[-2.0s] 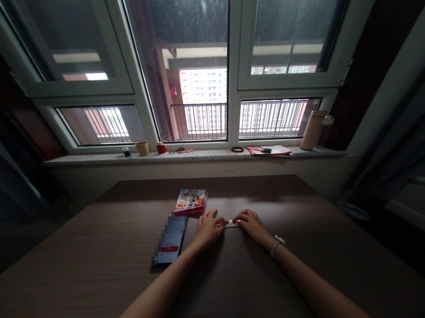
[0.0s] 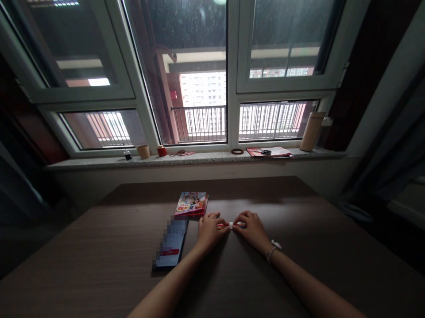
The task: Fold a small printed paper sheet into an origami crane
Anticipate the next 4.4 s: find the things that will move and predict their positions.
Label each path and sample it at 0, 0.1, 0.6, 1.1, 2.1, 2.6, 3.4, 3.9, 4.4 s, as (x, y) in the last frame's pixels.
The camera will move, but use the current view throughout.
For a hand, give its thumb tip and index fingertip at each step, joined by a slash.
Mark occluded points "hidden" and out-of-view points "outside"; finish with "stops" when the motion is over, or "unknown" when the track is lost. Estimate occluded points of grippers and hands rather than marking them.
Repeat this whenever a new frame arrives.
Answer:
folded printed origami paper: (231, 225) (230, 225) (231, 226) (231, 226) (230, 224) (232, 218) (229, 215) (231, 220) (232, 221)

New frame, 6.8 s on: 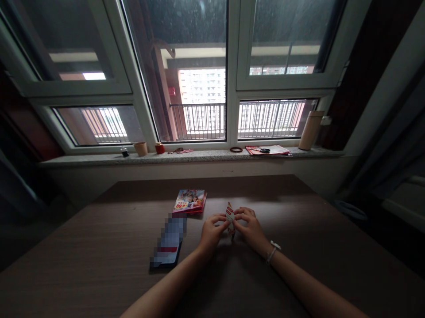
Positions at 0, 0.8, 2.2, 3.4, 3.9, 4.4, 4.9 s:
folded printed origami paper: (230, 220) (230, 221) (230, 219) (237, 214) (233, 213) (233, 216) (233, 217)
right hand: (233, 221)/(231, 221) (233, 221)/(231, 222) (233, 220)/(234, 222) (238, 216)/(240, 219) (235, 219)/(239, 222) (234, 219)/(234, 218) (233, 220)/(234, 220)

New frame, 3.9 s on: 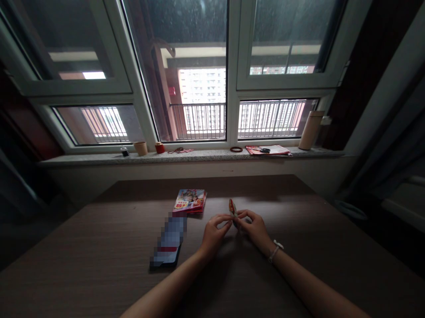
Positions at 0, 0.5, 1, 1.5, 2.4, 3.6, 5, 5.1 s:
folded printed origami paper: (233, 213) (233, 216) (233, 216) (232, 216) (231, 218) (232, 221) (231, 230) (231, 229)
right hand: (235, 219)/(239, 221) (234, 219)/(234, 218) (233, 220)/(234, 219) (234, 219)/(233, 218) (233, 220)/(235, 220) (234, 221)/(238, 217) (234, 227)/(233, 227) (235, 226)/(233, 227)

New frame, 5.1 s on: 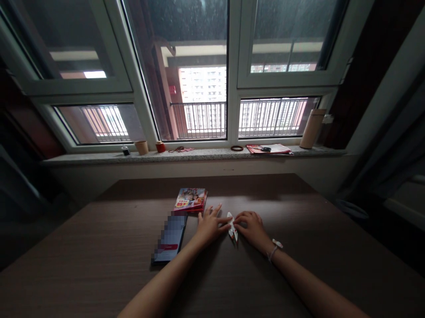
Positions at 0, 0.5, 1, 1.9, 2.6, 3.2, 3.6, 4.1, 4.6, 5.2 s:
left hand: (229, 227)/(231, 218) (230, 226)/(229, 214) (222, 223)/(225, 221) (231, 236)/(233, 228) (231, 231)/(232, 225) (232, 230)/(232, 221) (230, 227)/(231, 221) stops
right hand: (235, 225)/(233, 225) (234, 225)/(233, 223) (239, 224)/(233, 223) (239, 221)/(241, 216) (236, 225)/(237, 224) (236, 227)/(236, 225) (235, 227)/(236, 224) (235, 228)/(235, 225) (234, 228)/(233, 224) (234, 230)/(229, 226)

